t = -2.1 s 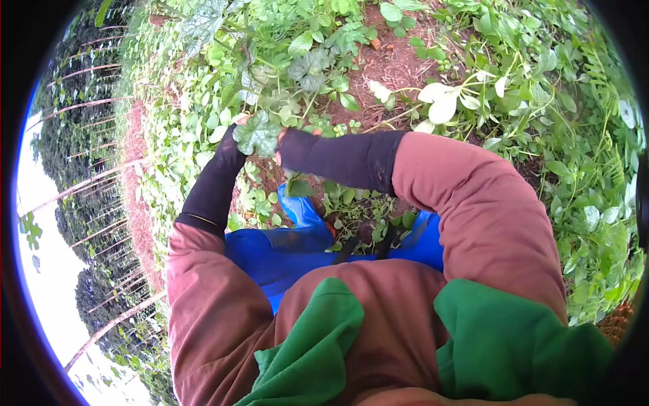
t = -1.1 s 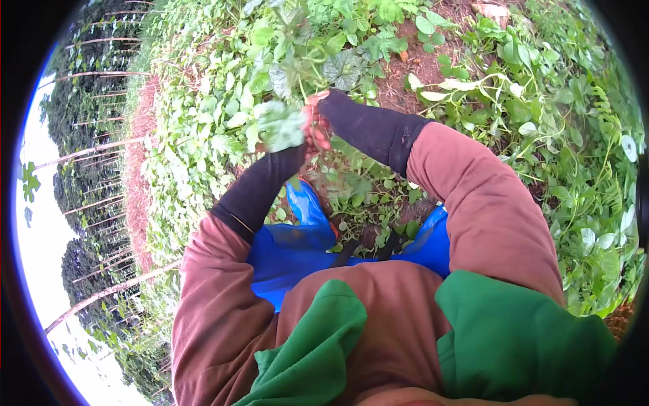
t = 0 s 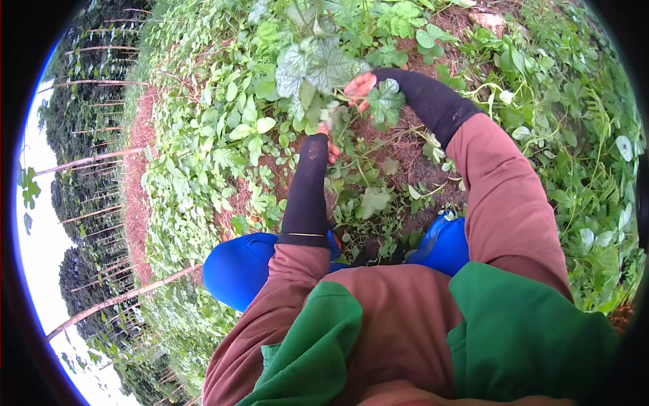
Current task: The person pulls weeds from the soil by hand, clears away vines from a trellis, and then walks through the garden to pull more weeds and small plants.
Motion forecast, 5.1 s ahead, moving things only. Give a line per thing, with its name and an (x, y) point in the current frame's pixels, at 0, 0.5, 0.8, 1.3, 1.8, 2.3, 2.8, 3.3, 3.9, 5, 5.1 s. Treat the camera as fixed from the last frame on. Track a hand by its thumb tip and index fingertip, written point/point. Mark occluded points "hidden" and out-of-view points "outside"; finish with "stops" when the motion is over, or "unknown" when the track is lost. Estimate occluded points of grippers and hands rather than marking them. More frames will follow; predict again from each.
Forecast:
gourd vine with large mottled leaves: (319, 69) (325, 83) (334, 61) (337, 67) (341, 56) (347, 55) (346, 67) (342, 57) (342, 57) (364, 44) (353, 42)
thin leafy vine shoot: (365, 181) (375, 188) (384, 181) (369, 155) (371, 152) (378, 155) (397, 168) (415, 188) (495, 182) hidden hidden
left hand: (325, 132)/(331, 138) (364, 146)/(367, 142) (357, 138)/(361, 138) (325, 119)/(334, 119) (332, 132)/(342, 130) (357, 104)/(359, 113) (384, 127)/(378, 129) (411, 162)/(403, 169) (534, 126)/(530, 130) (328, 65)/(333, 67) (317, 66)/(321, 62)
right hand: (355, 93)/(347, 94) (364, 105)/(357, 112) (363, 112)/(359, 113) (365, 108)/(365, 110) (364, 109)/(363, 117) (360, 104)/(358, 114) (363, 112)/(370, 113) (458, 166)/(451, 126) (514, 139)/(508, 126) (374, 144)/(368, 132) (334, 132)/(330, 121)

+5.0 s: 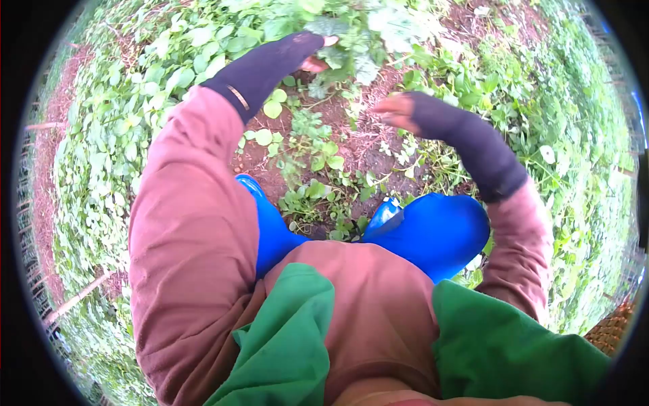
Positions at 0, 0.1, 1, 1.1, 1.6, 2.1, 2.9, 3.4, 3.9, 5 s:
gourd vine with large mottled leaves: (360, 36) (353, 31) (353, 32) (355, 33) (350, 25) (353, 25) (350, 15) (352, 15) (347, 18) (343, 15)
handful of wilted vine leaves: hidden hidden hidden hidden (326, 89) (335, 97) hidden hidden (339, 86) (337, 93)
left hand: (333, 43)/(328, 47) (324, 39)/(321, 38) (320, 90)/(321, 92) (319, 94)/(319, 98) (329, 75)/(326, 77) (348, 80)/(333, 83) (307, 66)/(303, 52) (316, 55)/(310, 59) (333, 76)/(329, 89) (343, 63)/(324, 68)
right hand: (389, 123)/(378, 111) (328, 106)/(320, 96) (324, 102)/(327, 108) (327, 92)/(324, 97) (340, 80)/(335, 79) (336, 83)/(331, 86) (330, 53)/(329, 60) (320, 69)/(313, 77) (349, 78)/(341, 74) (344, 86)/(342, 82)

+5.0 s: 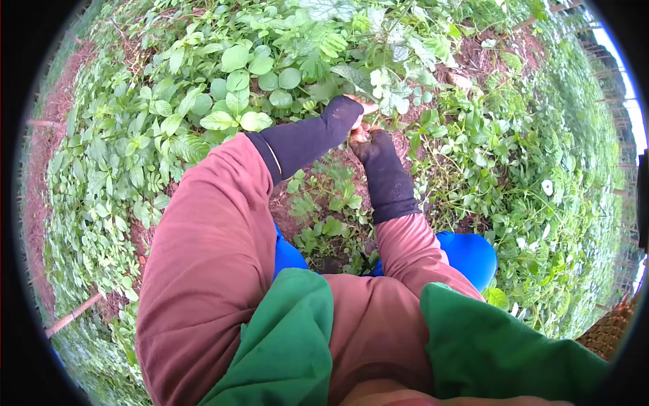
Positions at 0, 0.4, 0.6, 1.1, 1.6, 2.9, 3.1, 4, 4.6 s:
gourd vine with large mottled leaves: (380, 56) (391, 50) (392, 53) (388, 59) (387, 44) (378, 90) stops
handful of wilted vine leaves: (360, 132) (393, 121) (388, 125) (355, 146) (347, 124) (255, 32) (354, 48) hidden hidden
left hand: (377, 107)/(358, 110) (308, 82)/(292, 87) (341, 109)/(324, 104) (345, 120)/(339, 116) (359, 111)/(352, 116) outside/(218, 8) outside (312, 177)/(314, 177) (274, 143)/(279, 139)
right hand: (367, 125)/(366, 121) (406, 115)/(391, 108) (410, 117)/(390, 108) (366, 126)/(361, 127) (363, 114)/(356, 113) (321, 136)/(316, 105) (322, 116)/outside (470, 169)/(461, 165) (311, 180)/(316, 181)

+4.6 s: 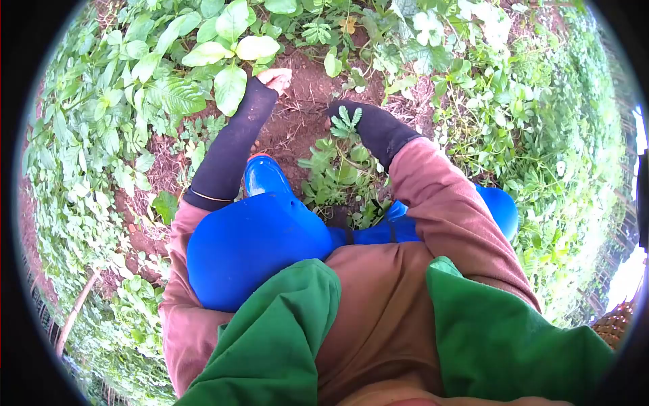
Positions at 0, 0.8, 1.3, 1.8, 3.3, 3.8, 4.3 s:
gourd vine with large mottled leaves: (418, 28) (418, 28) (418, 28) (418, 28) outside outside outside
weed with feathery leaves: (343, 130) (339, 147) (371, 158) (462, 158) hidden hidden hidden
left hand: (283, 78)/(290, 73) (292, 76)/(297, 70) (301, 80)/(306, 74) (336, 82)/(344, 76) outside outside outside
right hand: (324, 121)/(330, 122) (341, 129)/(343, 130) (358, 136)/(357, 136) (452, 132)/(449, 128) (407, 63)/(410, 51) (420, 12)/(401, 10) (417, 29)/(407, 25)

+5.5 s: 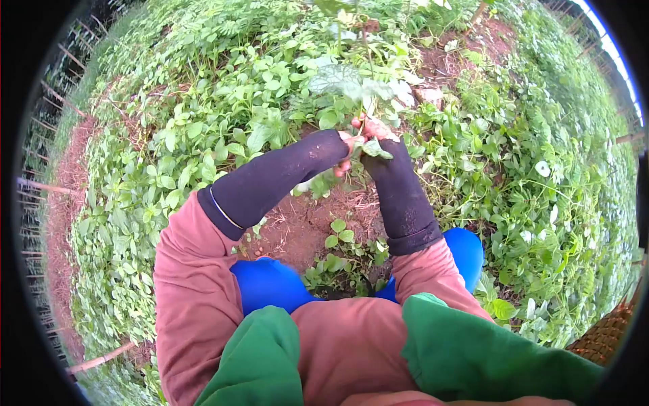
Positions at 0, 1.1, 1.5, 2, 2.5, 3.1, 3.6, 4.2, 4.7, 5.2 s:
gourd vine with large mottled leaves: (360, 86) (343, 94) (362, 94) (362, 94) (294, 89) (251, 85) (244, 73) (244, 80) stops
single gourd leaf: hidden (294, 123) (161, 98) hidden hidden hidden hidden hidden hidden hidden
small green sprig: hidden (363, 118) (411, 111) (430, 140) hidden hidden hidden hidden hidden hidden
left hand: (358, 143)/(353, 151) (350, 139)/(329, 141) (129, 70)/(134, 95) (372, 124)/(366, 130) (315, 151)/(314, 141) (289, 159)/(294, 146) (282, 136)/(287, 124) (281, 133)/(284, 122) (282, 137)/(286, 126) (281, 138)/(285, 127)
right hand: (373, 119)/(363, 116) (340, 137)/(339, 132) (421, 92)/(418, 86) (489, 135)/(491, 126) (519, 161)/(521, 150) (348, 156)/(353, 144) (340, 149)/(341, 143) (344, 137)/(344, 138) (341, 136)/(339, 134) (344, 134)/(342, 129)

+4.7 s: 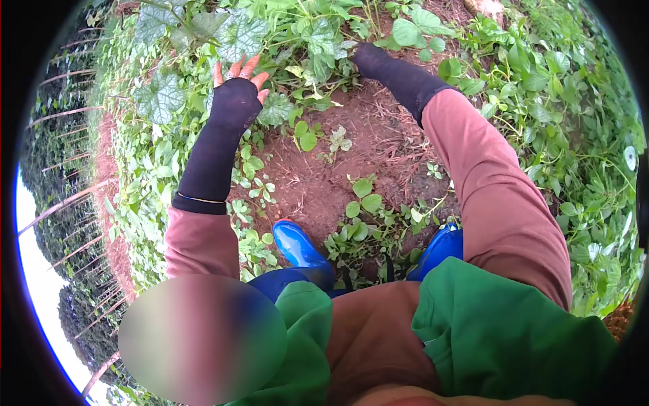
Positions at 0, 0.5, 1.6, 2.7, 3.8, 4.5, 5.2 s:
gourd vine with large mottled leaves: (195, 43) (198, 43) (198, 39) (186, 45) (179, 43) (186, 45) (192, 54)
weed with rounded leaves: (416, 30) (416, 30) (416, 30) (416, 30) (416, 30) (406, 16) (401, 20)
left hand: (262, 92)/(265, 76) (262, 93)/(265, 77) (264, 98)/(268, 81) (249, 89)/(257, 76) (246, 75)/(253, 68) (250, 83)/(258, 76) (253, 94)/(262, 86)
right hand: (360, 66)/(358, 63) (366, 61)/(364, 55) (348, 65)/(345, 59) (370, 82)/(369, 79) (350, 35)/(357, 36) (379, 50)/(381, 49) (395, 7)/(403, 3)

